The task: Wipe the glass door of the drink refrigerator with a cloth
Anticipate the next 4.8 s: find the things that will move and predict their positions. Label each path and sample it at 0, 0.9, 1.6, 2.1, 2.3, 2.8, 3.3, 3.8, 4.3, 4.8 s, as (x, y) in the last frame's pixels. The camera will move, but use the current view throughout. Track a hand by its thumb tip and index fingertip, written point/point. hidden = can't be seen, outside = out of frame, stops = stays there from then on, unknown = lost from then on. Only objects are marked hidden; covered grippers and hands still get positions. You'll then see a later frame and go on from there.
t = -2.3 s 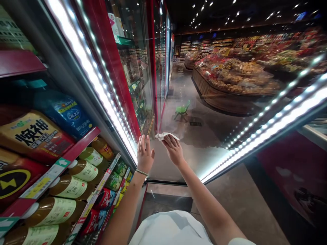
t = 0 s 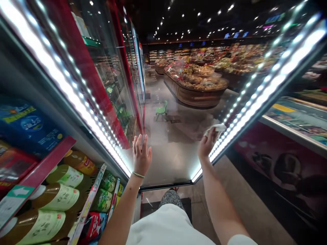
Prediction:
white cloth: (216, 129) (126, 108) (118, 141) (111, 130) (119, 146) (123, 151) (127, 142) (141, 127) (162, 115) (198, 112)
left hand: (149, 147)/(146, 136) (124, 159)/(118, 147) (112, 167)/(103, 157) (114, 165)/(108, 154) (112, 163)/(105, 153) (111, 164)/(101, 155) (119, 156)/(113, 145) (130, 150)/(125, 139) (145, 144)/(143, 133) (157, 142)/(158, 131)
right hand: (204, 138)/(209, 128) (130, 125)/(119, 118) (123, 147)/(110, 146) (117, 139)/(105, 137) (124, 150)/(115, 149) (127, 154)/(119, 155) (136, 144)/(122, 144) (150, 134)/(140, 130) (164, 128)/(155, 122) (193, 125)/(187, 116)

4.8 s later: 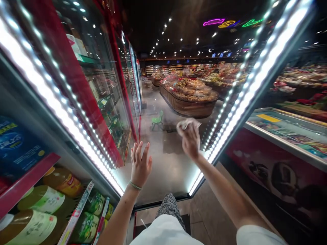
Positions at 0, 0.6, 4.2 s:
white cloth: (188, 125) (211, 145) (208, 98)
left hand: (148, 156)/(149, 145) (146, 155)/(146, 144) (183, 111)/(191, 99)
right hand: (184, 137)/(178, 129) (207, 149)/(213, 140) (203, 103)/(207, 91)

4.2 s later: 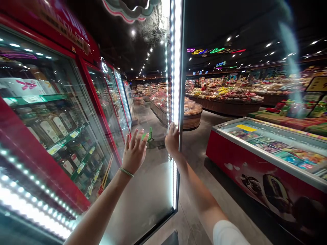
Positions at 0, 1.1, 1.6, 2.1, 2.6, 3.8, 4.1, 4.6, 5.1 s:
white cloth: (172, 127) (170, 109) (58, 132) (113, 122) (128, 128) (92, 137) (108, 184) (126, 178) (149, 128)
left hand: (144, 146)/(149, 135) (118, 151)/(117, 136) (50, 183)/(39, 166) (71, 175)/(64, 158) (70, 184)/(65, 167) (71, 196)/(68, 179) (82, 194)/(79, 177) (106, 180)/(104, 165) (129, 169)/(128, 155)
right hand: (168, 132)/(170, 120) (169, 117)/(168, 102) (67, 148)/(48, 138) (115, 136)/(105, 127) (125, 140)/(122, 129) (99, 151)/(85, 144) (119, 184)/(106, 189) (133, 178)/(125, 180) (150, 139)/(143, 131)

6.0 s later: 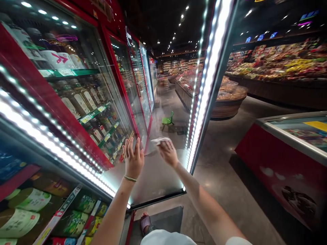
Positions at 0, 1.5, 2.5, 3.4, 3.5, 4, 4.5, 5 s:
white cloth: (160, 141) (134, 133) (172, 121) (92, 156) (108, 149) (165, 143) (94, 159) (94, 167)
left hand: (141, 150)/(139, 139) (116, 153)/(111, 142) (104, 175)/(96, 163) (69, 182)/(63, 170) (72, 182)/(67, 169) (88, 179)/(84, 168) (67, 192)/(62, 179) (68, 192)/(61, 180)
right hand: (159, 149)/(156, 144) (136, 143)/(129, 137) (165, 129)/(167, 120) (96, 164)/(87, 160) (109, 159)/(104, 154) (155, 148)/(166, 142) (90, 169)/(88, 162) (97, 174)/(87, 171)

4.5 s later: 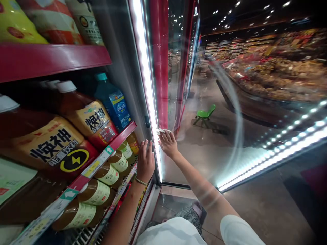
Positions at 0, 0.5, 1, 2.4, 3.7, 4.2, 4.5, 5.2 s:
white cloth: (162, 132) (163, 140) (161, 127) (226, 127) (157, 88) (160, 91) (162, 86) (158, 91)
left hand: (152, 154)/(151, 142) (152, 153)/(151, 142) (154, 154)/(152, 143) (163, 156)/(164, 144) (157, 145)/(156, 134) (160, 143)/(159, 131) (157, 145)/(156, 134) (155, 148)/(154, 136)
right hand: (158, 140)/(157, 133) (165, 147)/(158, 141) (165, 137)/(156, 130) (209, 141)/(209, 127) (165, 106)/(149, 93) (168, 108)/(152, 103) (172, 105)/(156, 100) (167, 104)/(149, 105)

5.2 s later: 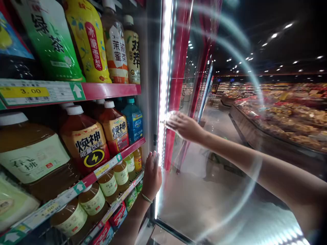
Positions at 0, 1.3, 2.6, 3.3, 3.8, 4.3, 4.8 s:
white cloth: (170, 116) (172, 91) (167, 142) (166, 155) (169, 146) (167, 152) (166, 163)
left hand: (158, 166)/(159, 154) (174, 133)/(176, 119) (163, 162)/(166, 151) (157, 174)/(160, 165) (161, 177)/(164, 168) (159, 177)/(163, 168) (158, 177)/(162, 168)
right hand: (175, 128)/(161, 126) (177, 96)/(163, 97) (171, 151)/(163, 146) (169, 164)/(161, 158) (171, 159)/(161, 153) (171, 162)/(161, 156) (171, 169)/(162, 165)

